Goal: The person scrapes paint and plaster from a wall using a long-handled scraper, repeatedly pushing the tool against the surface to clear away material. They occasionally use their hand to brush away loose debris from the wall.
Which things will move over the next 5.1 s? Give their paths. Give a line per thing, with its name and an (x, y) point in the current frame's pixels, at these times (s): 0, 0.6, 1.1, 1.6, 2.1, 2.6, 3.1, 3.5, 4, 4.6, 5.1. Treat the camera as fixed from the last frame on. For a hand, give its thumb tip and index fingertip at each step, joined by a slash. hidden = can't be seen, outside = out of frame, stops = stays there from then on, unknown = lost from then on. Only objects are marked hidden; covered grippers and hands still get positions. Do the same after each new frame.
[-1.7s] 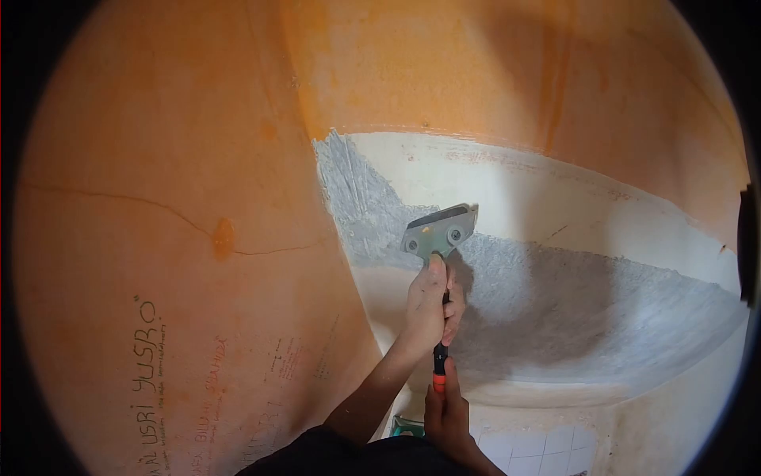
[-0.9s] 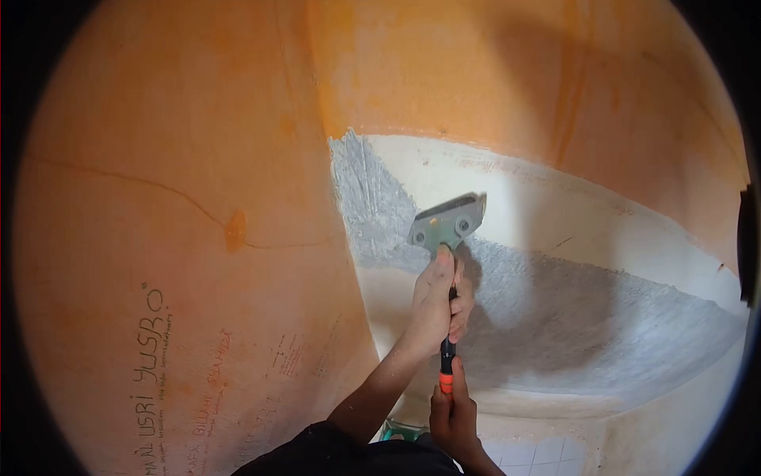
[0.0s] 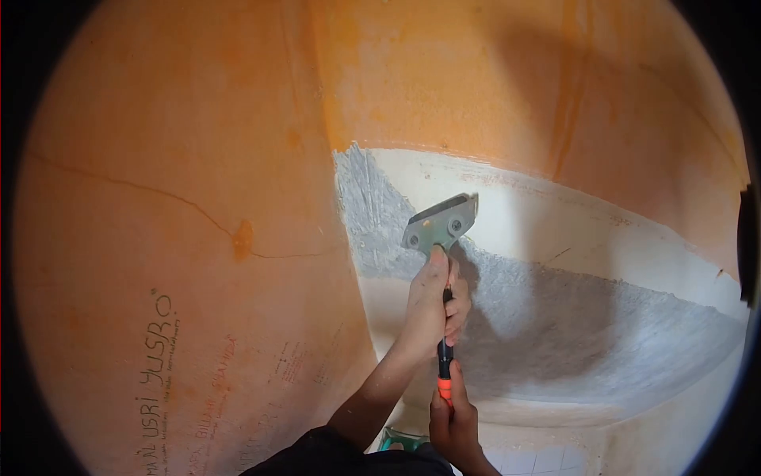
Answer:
long-handled scraper with black and orange handle: (447, 295) (441, 271) (435, 267) (425, 245) (418, 246) (420, 246) (417, 245) (410, 236) (398, 236) (392, 231) (450, 326)
right hand: (437, 397)/(452, 362) (436, 397)/(455, 351) (433, 394)/(453, 345) (428, 386)/(440, 335) (418, 386)/(439, 331) (419, 390)/(444, 333) (421, 392)/(442, 331) (411, 382)/(432, 321) (403, 380)/(421, 321) (398, 378)/(417, 318) (432, 412)/(450, 381)

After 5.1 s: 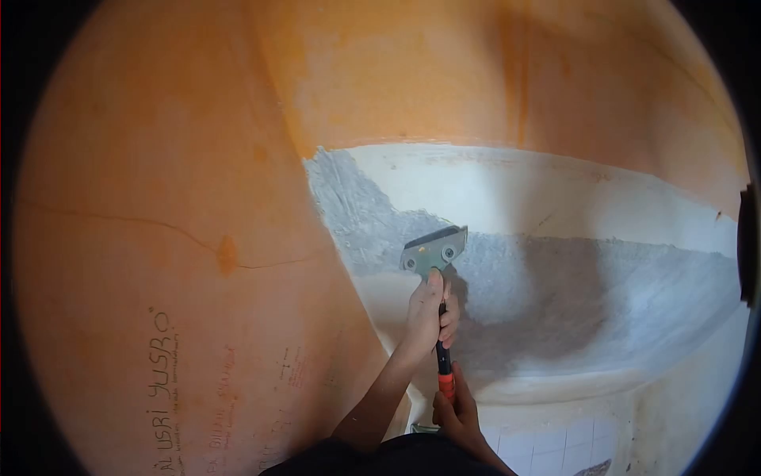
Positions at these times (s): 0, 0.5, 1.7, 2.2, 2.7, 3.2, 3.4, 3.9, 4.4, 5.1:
long-handled scraper with black and orange handle: (442, 311) (490, 309) (500, 295) (491, 300) (489, 300) (486, 293) (482, 300) (473, 295) stops
left hand: (431, 271)/(448, 296) (476, 265)/(500, 291) (475, 257)/(507, 277) (476, 261)/(498, 285) (473, 258)/(495, 284) (471, 250)/(493, 277) (470, 256)/(488, 284) (453, 247)/(478, 277) (450, 245)/(476, 276) (453, 246)/(481, 268)
right hand: (440, 398)/(454, 366) (499, 396)/(508, 366) (523, 396)/(527, 359) (496, 393)/(505, 360) (497, 395)/(504, 362) (493, 392)/(500, 360) (481, 394)/(491, 363) (479, 397)/(489, 363) (486, 396)/(496, 361) (485, 400)/(495, 363)

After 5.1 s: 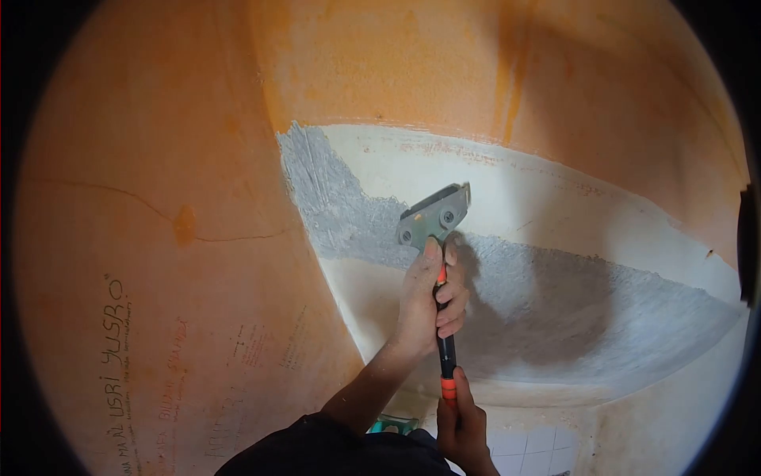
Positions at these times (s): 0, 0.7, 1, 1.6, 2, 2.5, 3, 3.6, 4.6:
long-handled scraper with black and orange handle: (441, 292) (431, 279) (428, 288) (420, 289) (418, 281) (412, 282) (405, 278) (403, 285) (402, 276)
left hand: (422, 240)/(450, 267) (401, 227)/(437, 261) (399, 228)/(433, 263) (398, 234)/(427, 267) (392, 228)/(423, 261) (389, 226)/(419, 260) (379, 222)/(410, 258) (378, 229)/(404, 264) (374, 219)/(404, 254)
right hand: (444, 406)/(459, 369) (435, 396)/(451, 359) (432, 394)/(447, 358) (427, 395)/(442, 358) (423, 394)/(436, 356) (410, 393)/(426, 356) (397, 391)/(415, 355) (402, 394)/(412, 363) (406, 395)/(422, 355)

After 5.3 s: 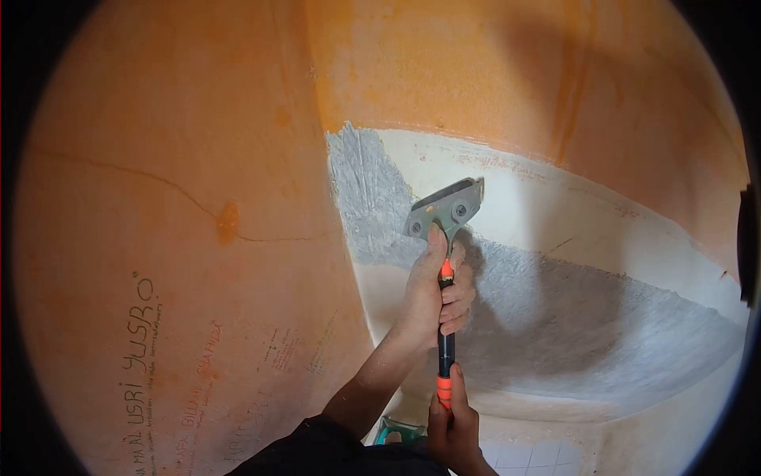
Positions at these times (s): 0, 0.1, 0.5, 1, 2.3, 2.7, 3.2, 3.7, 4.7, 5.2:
long-handled scraper with black and orange handle: (446, 286) (444, 282) (442, 278) (441, 280) (430, 252) (425, 242) (424, 240) (419, 240) (454, 323) (500, 322)
left hand: (426, 229)/(455, 264) (423, 228)/(455, 263) (420, 226)/(452, 261) (419, 218)/(450, 256) (402, 188)/(435, 231) (396, 174)/(430, 217) (397, 175)/(434, 213) (392, 172)/(426, 209) (449, 275)/(465, 308) (487, 270)/(513, 306)
right hand: (436, 406)/(458, 366) (436, 399)/(460, 359) (435, 398)/(457, 358) (433, 405)/(446, 368) (432, 395)/(450, 349) (425, 397)/(444, 346) (427, 399)/(452, 343) (422, 398)/(444, 338) (437, 406)/(441, 382) (504, 427)/(514, 396)

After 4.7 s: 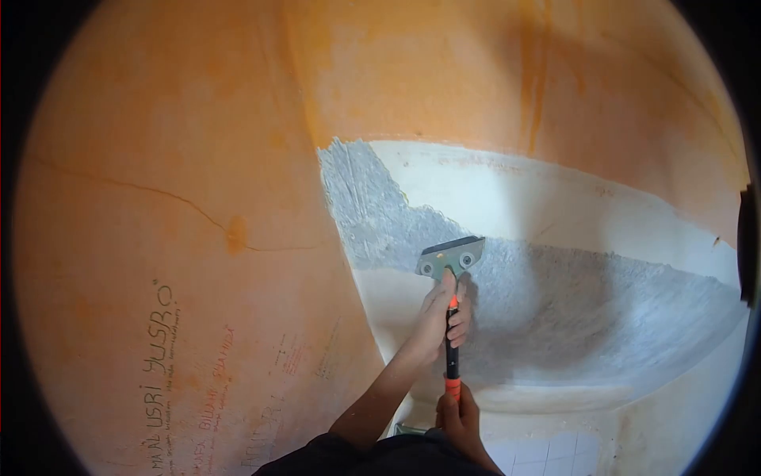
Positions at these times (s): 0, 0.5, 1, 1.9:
long-handled scraper with black and orange handle: (452, 317) (495, 310) (446, 322) (408, 289)
left hand: (441, 270)/(460, 300) (475, 261)/(503, 292) (410, 292)/(448, 289) (382, 245)/(412, 257)
right hand: (444, 399)/(446, 376) (511, 412)/(518, 382) (481, 396)/(489, 376) (442, 377)/(432, 410)

